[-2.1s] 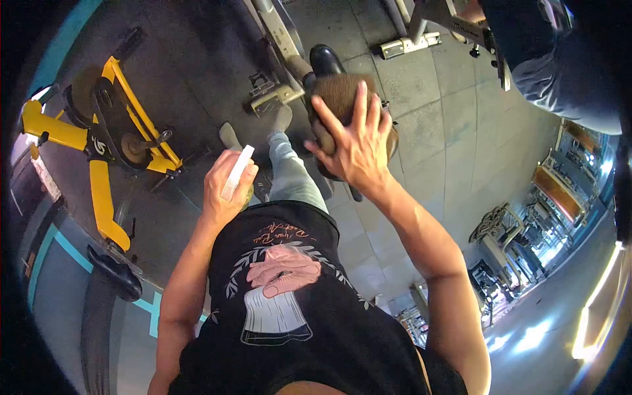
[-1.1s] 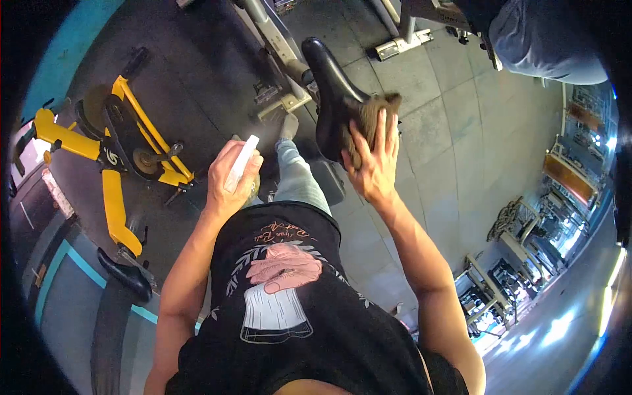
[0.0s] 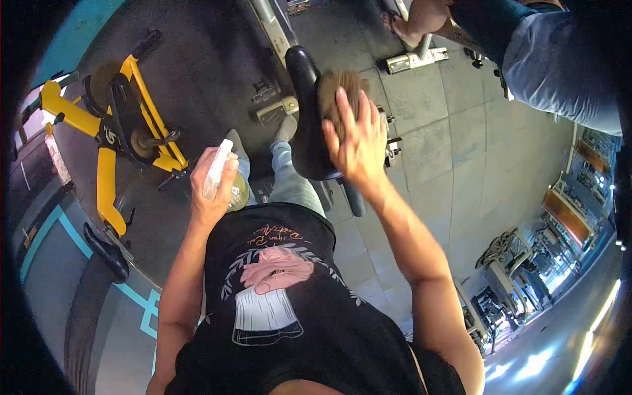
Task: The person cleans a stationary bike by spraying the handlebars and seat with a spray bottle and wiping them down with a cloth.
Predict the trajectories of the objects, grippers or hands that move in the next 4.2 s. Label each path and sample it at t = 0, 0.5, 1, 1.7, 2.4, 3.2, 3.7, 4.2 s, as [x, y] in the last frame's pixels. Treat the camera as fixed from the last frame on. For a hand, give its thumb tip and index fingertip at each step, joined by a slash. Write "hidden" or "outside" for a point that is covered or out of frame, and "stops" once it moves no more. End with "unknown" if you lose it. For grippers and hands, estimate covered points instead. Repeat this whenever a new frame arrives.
brown cloth: [344, 101] [307, 71] [337, 108] [339, 112] [336, 124] [327, 139] [366, 111] [357, 151]
spray bottle with white trigger head: [225, 178] [222, 180] [206, 182] [237, 162] [228, 171] [189, 209] [202, 213] [244, 180]
left hand: [234, 161]/[231, 159] [230, 162]/[228, 161] [213, 165]/[212, 164] [255, 150]/[251, 145] [243, 160]/[239, 154] [198, 203]/[199, 194] [213, 203]/[212, 193] [259, 172]/[251, 163]
right hand: [323, 127]/[337, 93] [273, 90]/[277, 54] [321, 132]/[317, 96] [323, 133]/[319, 97] [312, 146]/[308, 122] [299, 139]/[310, 119] [377, 99]/[376, 97] [361, 137]/[380, 130]

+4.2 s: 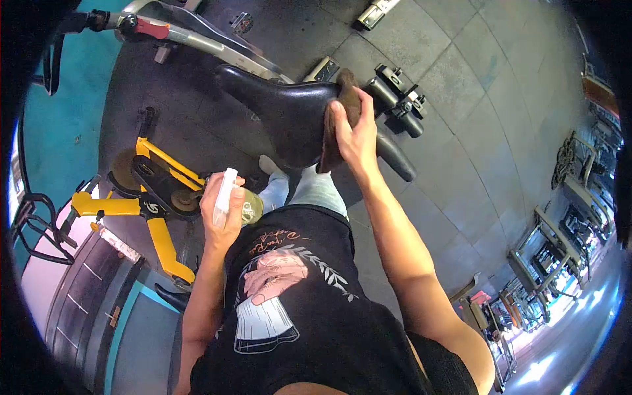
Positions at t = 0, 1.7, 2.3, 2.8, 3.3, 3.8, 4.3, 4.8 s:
brown cloth: [340, 120] [379, 82] [287, 122] [303, 119] [315, 118] [314, 108] [304, 150] [255, 99]
spray bottle with white trigger head: [235, 200] [205, 210] [201, 238] [217, 217] [269, 162] [270, 155] [267, 157] [220, 211]
left hand: [241, 188]/[239, 182] [212, 196]/[208, 191] [204, 228]/[202, 224] [227, 207]/[222, 200] [288, 144]/[270, 137] [286, 138]/[271, 130] [274, 133]/[267, 121] [219, 193]/[218, 187]
right hand: [333, 106]/[354, 88] [434, 93]/[426, 71] [315, 134]/[303, 108] [290, 115]/[299, 84] [274, 70]/[308, 73] [306, 75]/[315, 49] [304, 166]/[287, 142] [242, 101]/[228, 71]

